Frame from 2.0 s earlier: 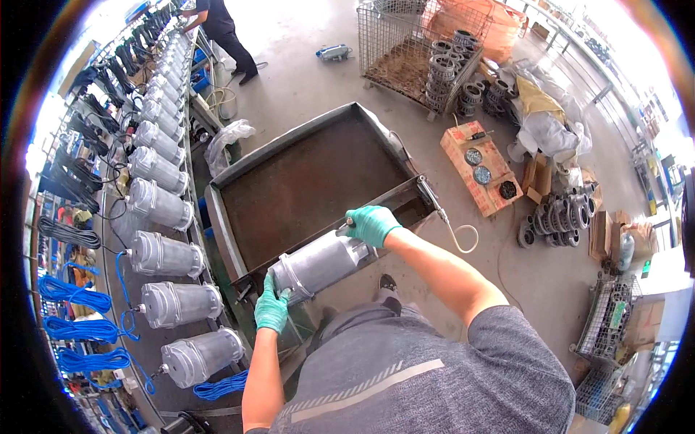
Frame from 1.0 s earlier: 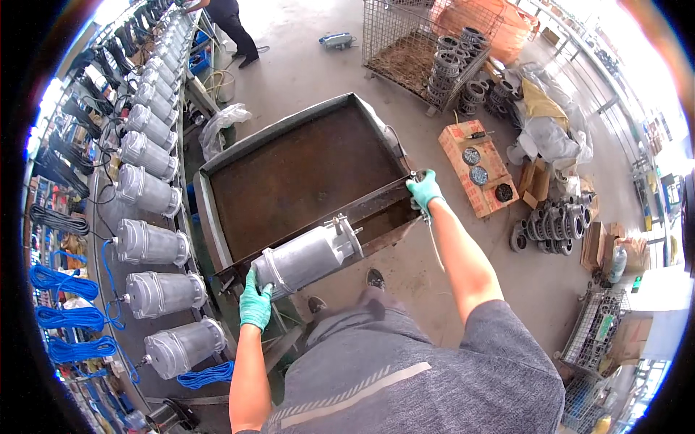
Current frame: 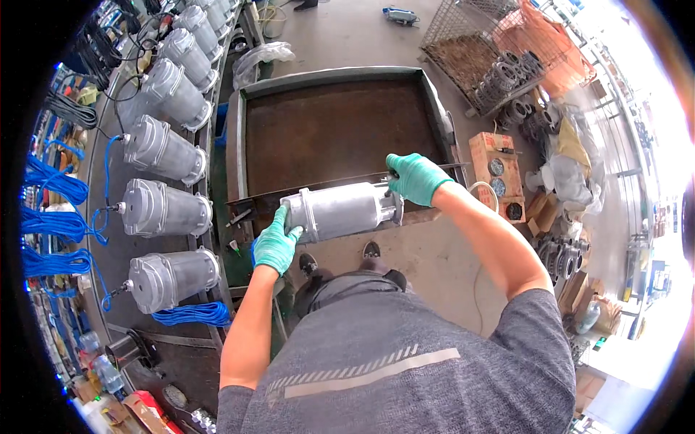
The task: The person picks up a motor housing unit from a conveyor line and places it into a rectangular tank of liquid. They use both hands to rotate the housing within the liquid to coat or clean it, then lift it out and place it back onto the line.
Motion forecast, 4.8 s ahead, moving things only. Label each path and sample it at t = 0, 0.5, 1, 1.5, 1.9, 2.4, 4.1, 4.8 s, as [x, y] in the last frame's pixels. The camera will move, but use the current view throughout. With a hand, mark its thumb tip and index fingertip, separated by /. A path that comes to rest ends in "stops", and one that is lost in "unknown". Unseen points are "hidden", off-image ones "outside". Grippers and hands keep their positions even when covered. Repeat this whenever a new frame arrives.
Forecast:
silver motor housing: [339, 212] [338, 209] [338, 210] [337, 213] [337, 212] [336, 211] [346, 210] [352, 207]
air nozzle with white hose: [406, 177] [402, 176] [404, 178] [402, 180] [402, 181] [460, 176] [464, 191] [464, 191]
cylindrical metal plug fitting: [239, 217] [239, 217] [239, 217] [239, 217] [239, 217] [239, 217] [237, 222] [280, 226]
left hand: [299, 230]/[284, 202] [299, 231]/[286, 204] [298, 233]/[285, 204] [298, 232]/[284, 204] [296, 231]/[284, 204] [289, 230]/[279, 201] [240, 217]/[235, 216] [271, 223]/[277, 227]
right hand: [393, 180]/[397, 173] [389, 179]/[396, 171] [390, 180]/[397, 173] [387, 180]/[395, 174] [387, 179]/[394, 173] [442, 175]/[447, 165] [392, 179]/[395, 176] [396, 177]/[400, 178]

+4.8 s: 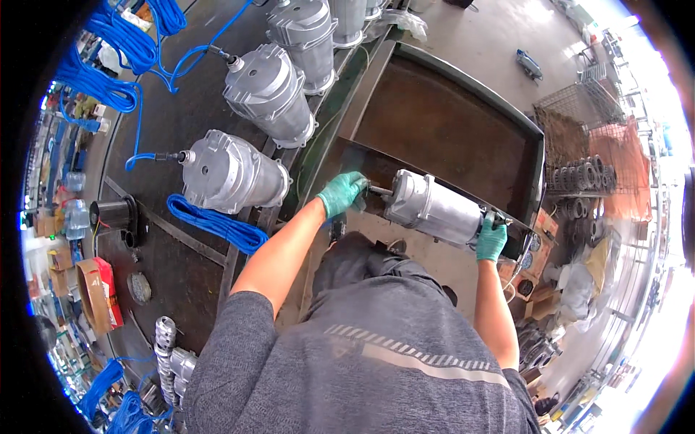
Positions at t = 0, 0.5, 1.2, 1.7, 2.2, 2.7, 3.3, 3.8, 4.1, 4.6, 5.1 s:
ratchet wrench: hidden hidden hidden hidden hidden hidden hidden hidden hidden [522, 247] [511, 236]
left hand: [366, 182]/[367, 188] [365, 194]/[367, 173] [373, 196]/[375, 179] [368, 190]/[374, 174] [359, 189]/[361, 172] [369, 183]/[351, 187] [357, 197]/[351, 187] [356, 190]/[345, 178] [354, 184]/[343, 177] [339, 192]/[331, 156] [411, 212]/[407, 188]
right hand: [489, 211]/[488, 213] [488, 211]/[488, 212] [485, 213]/[488, 212] [479, 210]/[485, 211] [478, 209]/[478, 212] [477, 210]/[477, 214] [477, 211]/[479, 212] [475, 210]/[477, 211] [471, 209]/[477, 208] [511, 245]/[518, 245] [493, 254]/[493, 249]

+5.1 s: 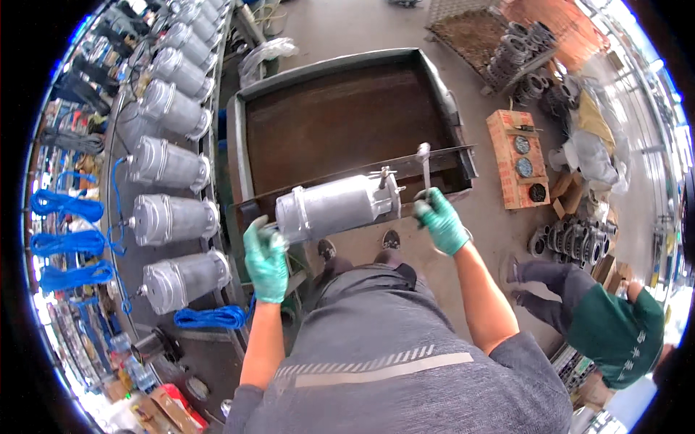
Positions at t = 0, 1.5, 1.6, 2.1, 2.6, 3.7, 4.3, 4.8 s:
ratchet wrench: [426, 174] [390, 175] [390, 175] [391, 175] [392, 172] [492, 184] [485, 182] [482, 177]
cylindrical metal plug fitting: [269, 227] [283, 232] [283, 232] [283, 231] [281, 228] [267, 226] stops
left hand: [278, 235]/[266, 219] [258, 221]/[264, 228] [259, 221]/[264, 229] [259, 221]/[265, 228] [255, 219]/[263, 226] [408, 328]/[394, 335] [419, 314]/[402, 343] [332, 236]/[306, 256]
right hand: [418, 205]/[417, 200] [388, 177]/[382, 172] [390, 178]/[382, 172] [391, 179]/[384, 172] [389, 177]/[383, 170] [489, 203]/[492, 203] [482, 197]/[485, 198] [480, 189]/[484, 191]

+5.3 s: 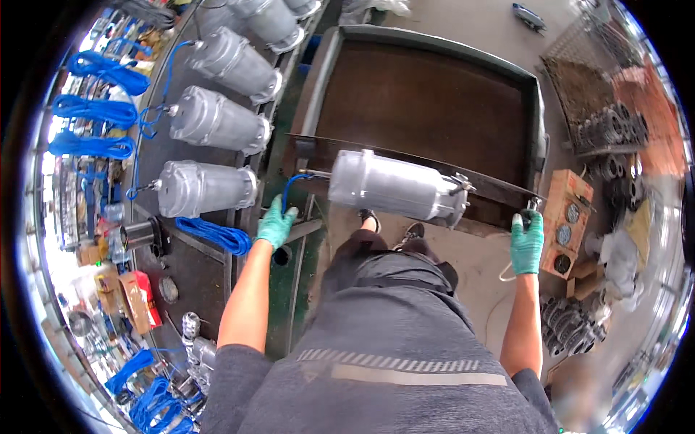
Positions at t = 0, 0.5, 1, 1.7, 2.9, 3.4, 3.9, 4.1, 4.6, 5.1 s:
silver motor housing: [395, 188] [392, 185] [440, 121] [407, 126] [392, 127] [393, 128] stops
coiled blue power cable: [215, 234] [212, 212] [216, 202] [240, 198] [254, 185] hidden hidden hidden hidden hidden
cylindrical metal plug fitting: [316, 174] [316, 174] [359, 110] hidden [341, 120] [343, 123] [341, 127] stops
left hand: [290, 209]/[277, 197] [294, 177]/[296, 180] [313, 147]/[312, 150] [331, 119]/[328, 119] [328, 121]/[324, 126] stops
right hand: [513, 218]/[521, 212] [459, 182]/[451, 175] [509, 119]/[501, 114] [448, 131]/[444, 124] [443, 140]/[445, 136] [444, 140]/[446, 136] [465, 144]/[470, 142] [496, 152]/[499, 155] [500, 150]/[504, 162] [500, 151]/[503, 163]

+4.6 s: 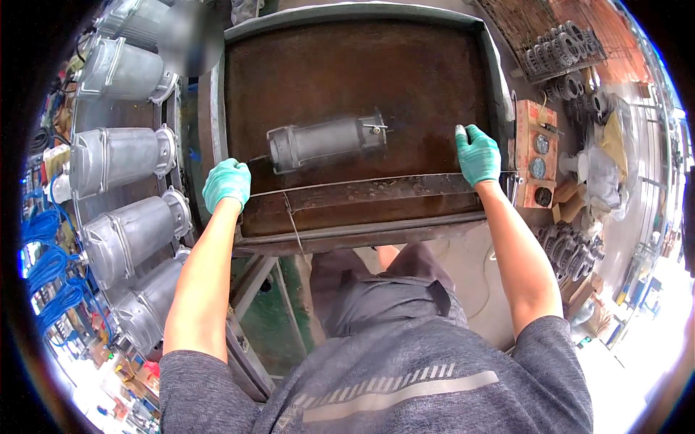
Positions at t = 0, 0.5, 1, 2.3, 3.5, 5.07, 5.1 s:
silver motor housing: [324, 142] [324, 143] [323, 142] [326, 133] [333, 131] [343, 147] [343, 147]
right hand: [459, 127]/[466, 138] [459, 128]/[465, 139] [387, 134]/[398, 123] [368, 79]/[377, 73] [389, 77]/[397, 70] [402, 91]/[409, 84] [402, 91]/[409, 84]

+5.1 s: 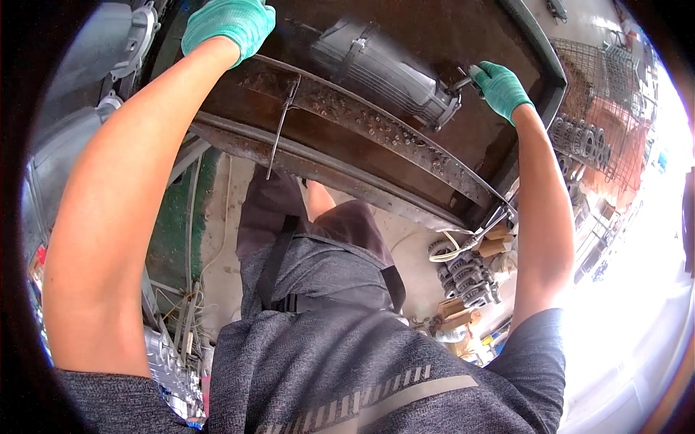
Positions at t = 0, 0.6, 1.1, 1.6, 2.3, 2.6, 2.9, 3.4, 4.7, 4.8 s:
silver motor housing: [386, 74] [392, 71] [393, 67] [394, 63] [388, 63] [391, 65] [392, 63] [442, 56] [349, 168] [347, 164]
coiled blue power cable: hidden hidden hidden hidden hidden hidden hidden [137, 131] [123, 196] [127, 182]
cylindrical metal plug fitting: hidden [315, 25] [317, 19] [316, 14] [309, 13] [312, 17] [308, 28] outside [223, 130] [219, 129]
left hand: [261, 6]/[249, 14] [266, 7]/[256, 6] [266, 7]/[257, 3] [268, 6]/[257, 5] [267, 7]/[255, 6] [270, 6]/[255, 5] [284, 5]/[252, 4] outside [171, 186]/[148, 154] [171, 189]/[142, 140]
right hand: [468, 70]/[473, 68] [474, 72]/[480, 70] [475, 72]/[478, 71] [475, 73]/[478, 71] [471, 72]/[475, 72] [472, 72]/[476, 72] [471, 71]/[471, 76] [547, 74]/[539, 65] [448, 198]/[447, 192] [448, 189]/[447, 182]

